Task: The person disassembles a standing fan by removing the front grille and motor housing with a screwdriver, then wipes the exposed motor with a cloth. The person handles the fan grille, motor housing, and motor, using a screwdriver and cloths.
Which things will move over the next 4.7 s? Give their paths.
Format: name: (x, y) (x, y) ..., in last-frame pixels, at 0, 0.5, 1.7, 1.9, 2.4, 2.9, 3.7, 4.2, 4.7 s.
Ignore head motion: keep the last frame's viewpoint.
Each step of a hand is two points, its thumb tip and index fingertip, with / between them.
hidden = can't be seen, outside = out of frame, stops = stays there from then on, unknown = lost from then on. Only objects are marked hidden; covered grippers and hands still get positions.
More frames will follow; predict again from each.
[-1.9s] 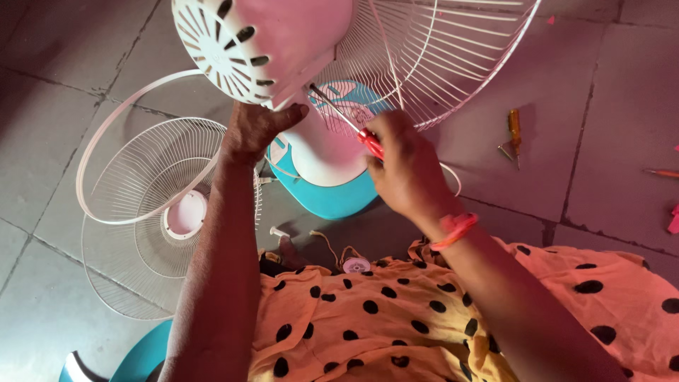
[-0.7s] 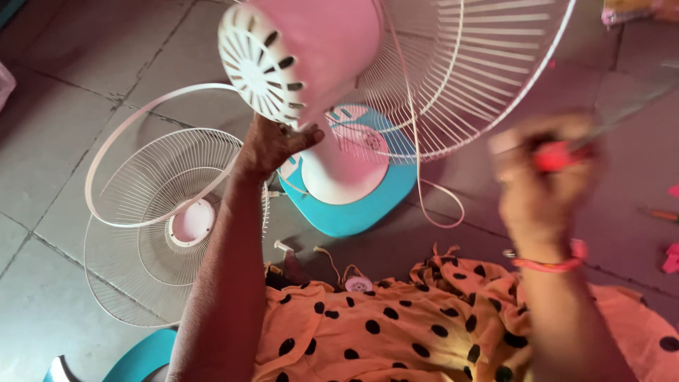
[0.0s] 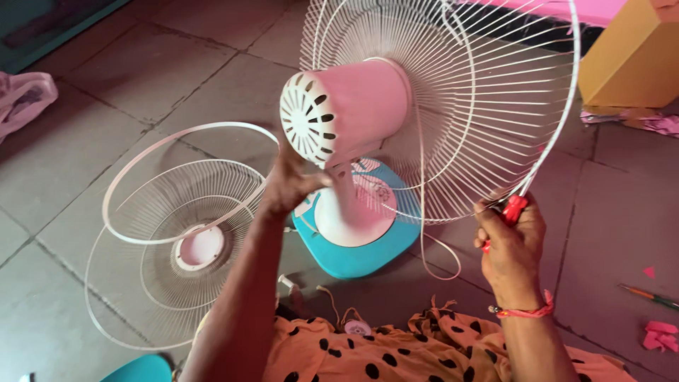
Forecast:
red-handled screwdriver: (519, 199) (521, 196) (439, 213) (423, 224) (376, 253) (413, 223) (409, 239) (410, 239) (406, 244)
left hand: (339, 183)/(301, 102) (348, 149)/(279, 82) (383, 185)/(383, 154) (422, 196)/(429, 198) (289, 149)/(306, 143) (371, 219)/(368, 213) (374, 234)/(375, 227) (375, 241)/(374, 235) (385, 248)/(393, 220)
right hand: (480, 205)/(496, 195) (482, 203)/(497, 195) (429, 234)/(421, 224) (413, 240)/(402, 232) (386, 272)/(373, 246) (435, 236)/(436, 214) (433, 259)/(433, 234) (430, 254)/(429, 233) (420, 258)/(426, 243)

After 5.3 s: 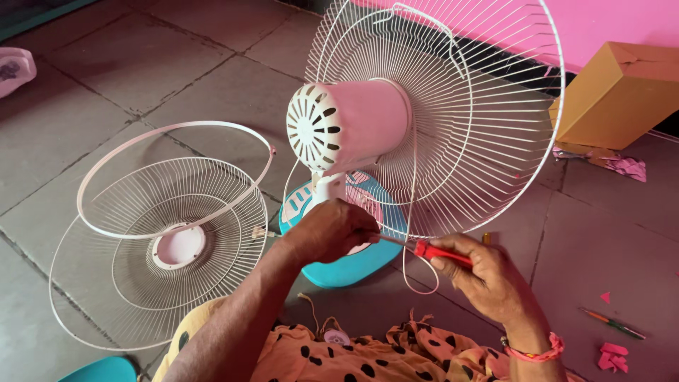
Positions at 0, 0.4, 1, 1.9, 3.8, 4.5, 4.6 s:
white table fan with teal base: (369, 133) (369, 133) (385, 118) (389, 120) (378, 134) (379, 121) (380, 119)
red-handled screwdriver: (420, 247) (400, 254) (428, 161) (392, 158) (432, 176) (354, 192) (352, 192)
left hand: (376, 241)/(375, 237) (387, 254)/(385, 250) (347, 174)/(321, 115) (355, 158)/(342, 127) (379, 146)/(355, 104) (381, 154)/(353, 78) (382, 153)/(354, 80)
right hand: (432, 261)/(428, 251) (404, 270)/(406, 264) (437, 174)/(434, 156) (394, 164)/(393, 152) (443, 194)/(440, 171) (342, 200)/(375, 171) (341, 197)/(373, 168)

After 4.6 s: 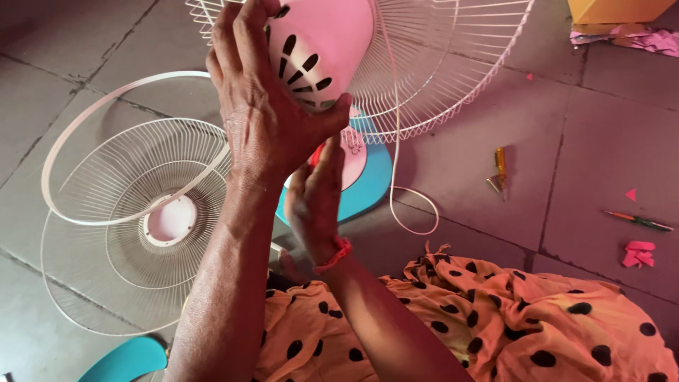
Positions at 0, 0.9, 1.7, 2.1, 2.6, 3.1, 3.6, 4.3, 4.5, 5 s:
white table fan with teal base: (329, 58) (321, 67) (294, 71) (297, 74) (309, 76) (299, 78) (303, 79) (324, 83) (329, 92) (331, 88)
red-handled screwdriver: (316, 154) (428, 184) (263, 141) (350, 127) (372, 156) hidden hidden (474, 215) (495, 252) (495, 252)
left hand: (336, 103)/(268, 10) (337, 123)/(241, 24) (315, 117)/(238, 34) (306, 116)/(230, 32) (287, 112)/(227, 22) (274, 117)/(208, 16) (278, 116)/(211, 15) (347, 104)/(297, 30) (353, 99)/(307, 38) (347, 95)/(312, 47)
right hand: (305, 161)/(334, 122) (407, 173)/(415, 130) (367, 126)/(376, 98) (408, 122)/(409, 97) (409, 139)/(404, 110) (421, 74)/(421, 39) (423, 23)/(429, 2) (469, 217)/(473, 205) (452, 183)/(483, 169) (471, 67)/(521, 54)

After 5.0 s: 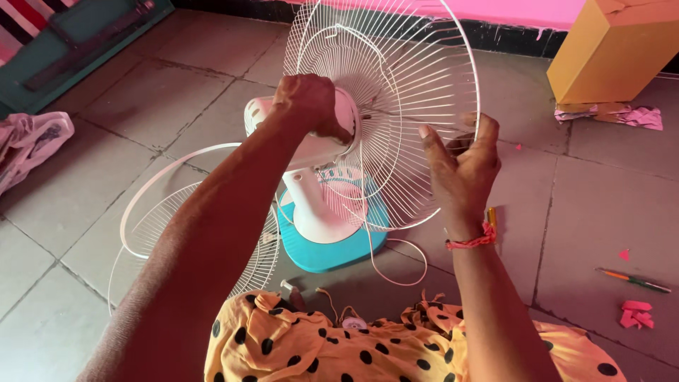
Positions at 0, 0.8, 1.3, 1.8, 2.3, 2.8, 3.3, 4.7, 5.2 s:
white table fan with teal base: (329, 140) (327, 143) (324, 142) (323, 144) (320, 142) (320, 145) (320, 149) (351, 120) (334, 124)
left hand: (344, 145)/(319, 112) (334, 152)/(316, 114) (300, 165)/(288, 119) (309, 169)/(252, 98) (307, 163)/(249, 108) (323, 175)/(242, 129) (257, 178)/(235, 155) (357, 220)/(350, 194) (295, 180)/(267, 183)
right hand: (425, 126)/(462, 117) (421, 137)/(462, 130) (418, 134)/(459, 123) (414, 136)/(464, 118) (421, 137)/(470, 121) (426, 122)/(466, 91) (435, 127)/(481, 75) (441, 159)/(486, 122) (366, 143)/(401, 64)

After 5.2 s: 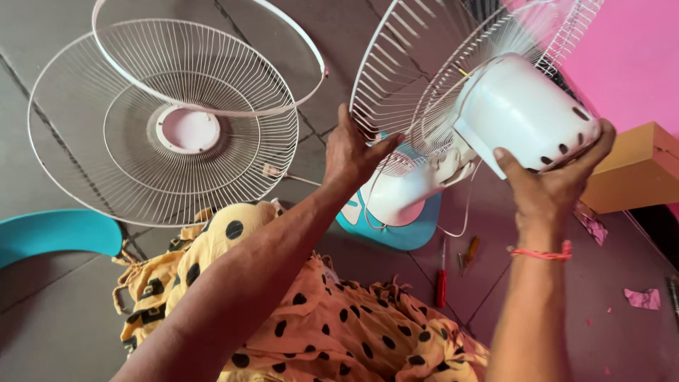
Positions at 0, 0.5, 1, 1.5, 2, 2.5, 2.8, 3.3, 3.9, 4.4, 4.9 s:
white table fan with teal base: (493, 122) (493, 121) (498, 128) (495, 123) (502, 123) (508, 125) (506, 123) (499, 132) (504, 131) (501, 120) (503, 123)
left hand: (405, 139)/(362, 115) (431, 182)/(406, 125) (457, 136)/(454, 129) (473, 170)/(454, 138) (482, 186)/(456, 133) (483, 185)/(459, 132) (480, 188)/(459, 130) (475, 192)/(456, 132) (478, 192)/(459, 134) (457, 131)/(454, 145) (459, 134)/(452, 142)
right hand: (500, 159)/(601, 124) (500, 163)/(594, 125) (517, 164)/(584, 132) (505, 155)/(589, 125) (485, 160)/(529, 142) (490, 161)/(529, 145) (485, 163)/(533, 150) (533, 192)/(669, 201) (502, 170)/(600, 147) (492, 159)/(598, 131) (477, 167)/(608, 168)

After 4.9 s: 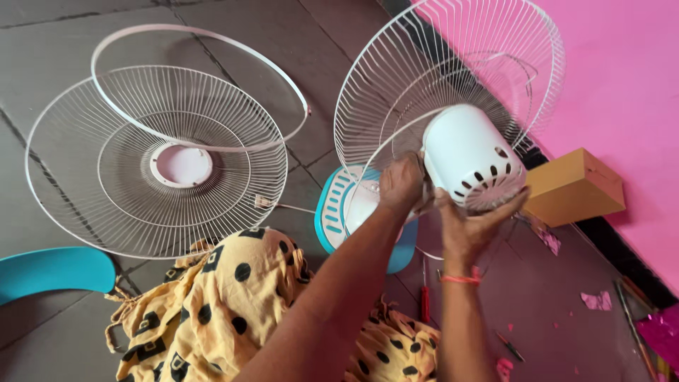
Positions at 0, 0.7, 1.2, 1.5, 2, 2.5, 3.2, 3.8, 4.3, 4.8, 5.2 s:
white table fan with teal base: (454, 151) (457, 153) (453, 157) (453, 162) (445, 145) (439, 149) (436, 160) (443, 173) (452, 187) (459, 182) (465, 197)
left hand: (419, 159)/(413, 166) (416, 163)/(410, 167) (418, 171)/(411, 172) (419, 171)/(410, 174) (415, 160)/(412, 161) (403, 169)/(401, 150) (407, 204)/(420, 175) (492, 184)/(476, 76) (456, 215)/(496, 139) (448, 197)/(465, 121) (485, 238)/(450, 147)
right hand: (437, 188)/(533, 186) (433, 186)/(475, 181) (458, 181)/(506, 155) (449, 189)/(503, 158) (442, 180)/(512, 150) (461, 198)/(516, 170) (370, 250)/(410, 215) (431, 227)/(425, 206) (451, 196)/(429, 207) (446, 209)/(433, 201) (428, 220)/(430, 198)

